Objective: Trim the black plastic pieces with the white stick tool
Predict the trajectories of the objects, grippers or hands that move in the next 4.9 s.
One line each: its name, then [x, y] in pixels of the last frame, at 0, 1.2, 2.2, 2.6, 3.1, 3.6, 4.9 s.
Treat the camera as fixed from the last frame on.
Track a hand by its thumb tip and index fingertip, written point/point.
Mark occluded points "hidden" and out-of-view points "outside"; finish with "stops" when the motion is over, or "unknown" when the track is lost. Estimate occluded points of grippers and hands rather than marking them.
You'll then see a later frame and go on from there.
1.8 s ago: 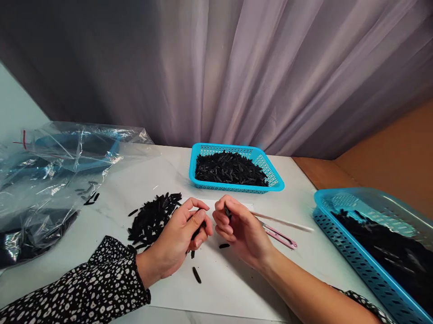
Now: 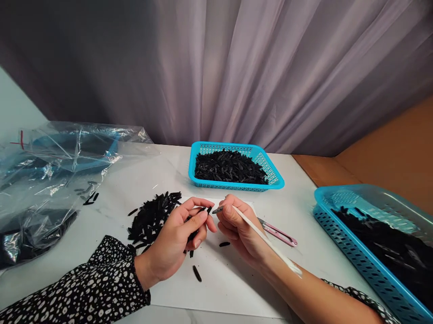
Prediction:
white stick tool with blade tip: [258, 233] [269, 217] [259, 230] [259, 229] [268, 221] [256, 234] [266, 227]
handful of black plastic pieces: [195, 230] [190, 222] [188, 219] [187, 221] [187, 218] [190, 222] hidden
left hand: [209, 211]/[213, 208] [210, 213]/[209, 210] [207, 207]/[205, 213] [205, 205]/[208, 208] [206, 209]/[203, 202] [211, 217]/[206, 208] [202, 209]/[212, 210]
right hand: [224, 203]/[228, 217] [225, 202]/[229, 214] [219, 205]/[215, 210] [218, 205]/[213, 205] [222, 199]/[221, 213] [214, 209]/[217, 222] [220, 203]/[213, 205]

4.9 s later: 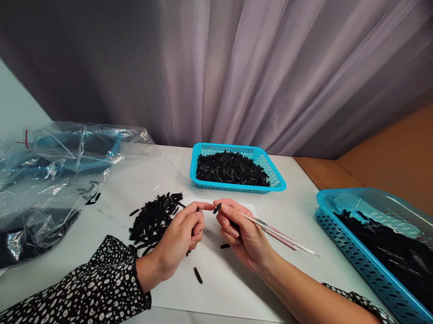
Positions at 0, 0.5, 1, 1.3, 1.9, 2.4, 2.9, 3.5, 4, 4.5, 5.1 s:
white stick tool with blade tip: [269, 229] [267, 226] [261, 233] [264, 232] [267, 227] [268, 226] [242, 253] [258, 228] [257, 234] [261, 231] [268, 223]
handful of black plastic pieces: hidden [194, 225] [197, 227] [198, 227] [195, 225] [196, 232] [199, 237] [199, 232] [199, 234] [197, 225] [198, 233]
handful of black plastic pieces: [233, 225] [231, 223] [230, 229] [230, 230] [233, 225] [233, 224] [223, 220] hidden hidden hidden [231, 222]
left hand: [204, 210]/[214, 211] [214, 213]/[204, 224] [219, 220]/[210, 232] [217, 214]/[210, 230] [209, 210]/[209, 210] [206, 204]/[218, 205] [209, 207]/[220, 208] [211, 209]/[214, 220] [211, 210]/[212, 228] [214, 215]/[214, 211] [213, 212]/[212, 231]
right hand: [222, 204]/[214, 206] [222, 202]/[219, 216] [217, 210]/[223, 226] [219, 208]/[225, 224] [223, 203]/[214, 204] [223, 201]/[217, 208] [205, 218]/[207, 223] [219, 204]/[221, 213] [218, 206]/[218, 218] [222, 203]/[214, 206] [223, 201]/[221, 218]

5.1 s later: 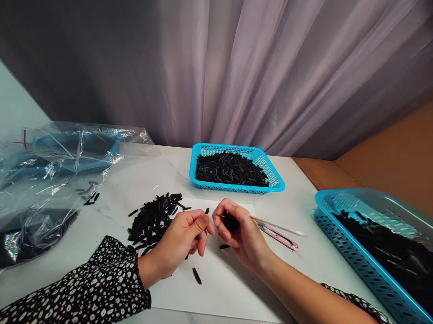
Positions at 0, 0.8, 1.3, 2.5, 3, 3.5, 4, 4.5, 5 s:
white stick tool with blade tip: [267, 223] [260, 232] [262, 230] [256, 229] [258, 230] [259, 231] [266, 222] [254, 233] [255, 236]
handful of black plastic pieces: [197, 233] [193, 236] hidden hidden [190, 233] [191, 232] [193, 221] [188, 220] [190, 229]
left hand: [212, 212]/[211, 232] [211, 215]/[213, 212] [209, 208]/[205, 220] [211, 211]/[207, 204] [207, 213]/[208, 207] [207, 206]/[208, 215] [205, 207]/[207, 211] [206, 206]/[201, 213] [198, 201]/[202, 214]
right hand: [222, 202]/[220, 218] [219, 206]/[213, 211] [220, 205]/[212, 207] [219, 201]/[213, 219] [217, 206]/[211, 209] [219, 206]/[213, 207] [221, 202]/[219, 215] [216, 206]/[212, 214] [216, 205]/[212, 209]

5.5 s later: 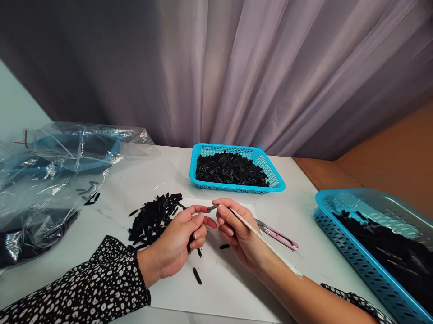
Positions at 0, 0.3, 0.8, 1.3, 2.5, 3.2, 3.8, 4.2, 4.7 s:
white stick tool with blade tip: [256, 233] [257, 233] [268, 221] [263, 227] [259, 230] [267, 227] [255, 231] [255, 233] [259, 228]
handful of black plastic pieces: [191, 238] [192, 231] [193, 219] [192, 224] [196, 231] [190, 219] [190, 217] [191, 231] [189, 231]
handful of black plastic pieces: hidden hidden [231, 221] [228, 220] [229, 229] [232, 225] [229, 233] [231, 231] [233, 230]
left hand: [207, 212]/[209, 213] [203, 205]/[208, 220] [210, 211]/[207, 215] [214, 212]/[205, 222] [209, 210]/[206, 223] [212, 207]/[204, 216] [211, 211]/[198, 220] [207, 206]/[205, 216] [208, 205]/[205, 213]
right hand: [218, 206]/[212, 204] [219, 206]/[214, 206] [222, 201]/[224, 215] [223, 201]/[221, 213] [215, 206]/[218, 218] [221, 207]/[217, 208] [215, 208]/[218, 220] [215, 208]/[217, 219] [219, 206]/[214, 204]

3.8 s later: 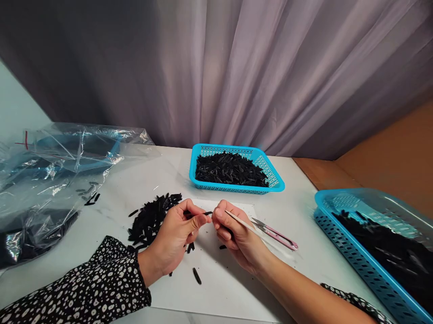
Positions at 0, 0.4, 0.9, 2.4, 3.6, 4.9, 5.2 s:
white stick tool with blade tip: [254, 231] [254, 234] [259, 228] [255, 230] [229, 172] [265, 222] [261, 227]
handful of black plastic pieces: [189, 217] [190, 231] [189, 232] [191, 232] [172, 203] [202, 229] [200, 228]
left hand: [211, 212]/[198, 220] [207, 206]/[205, 216] [208, 206]/[205, 213] [205, 215]/[205, 207] [177, 186]/[171, 189] [224, 204]/[217, 221] [223, 207]/[218, 223]
right hand: [215, 208]/[218, 220] [215, 208]/[217, 219] [218, 207]/[214, 205] [217, 206]/[214, 206] [218, 159]/[219, 160] [231, 192]/[215, 199] [229, 199]/[218, 207]

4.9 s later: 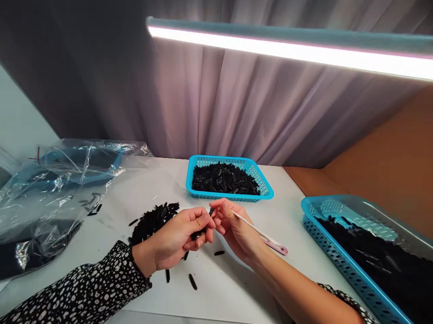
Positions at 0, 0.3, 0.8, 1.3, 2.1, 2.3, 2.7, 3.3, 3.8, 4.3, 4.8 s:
white stick tool with blade tip: [252, 227] [248, 231] [253, 229] [252, 235] [253, 244] [264, 231] [295, 236] [282, 256] [276, 257] [249, 257] [262, 255]
handful of black plastic pieces: [197, 234] [196, 234] [199, 226] [196, 222] [197, 225] [194, 223] [191, 220] stops
left hand: [216, 211]/[211, 227] [216, 214]/[212, 229] [220, 215]/[211, 231] [217, 218]/[211, 231] [216, 222]/[211, 234] [212, 219]/[202, 231] [206, 219]/[192, 229] [201, 224]/[192, 230] [200, 220]/[195, 230] stops
right hand: [222, 201]/[209, 207] [220, 207]/[212, 214] [216, 209]/[215, 226] [218, 212]/[211, 220] [215, 207]/[211, 223] [230, 196]/[218, 200] [228, 209]/[227, 208] [218, 228]/[214, 228] [217, 227]/[214, 230] [220, 223]/[216, 228] [218, 226]/[221, 236]

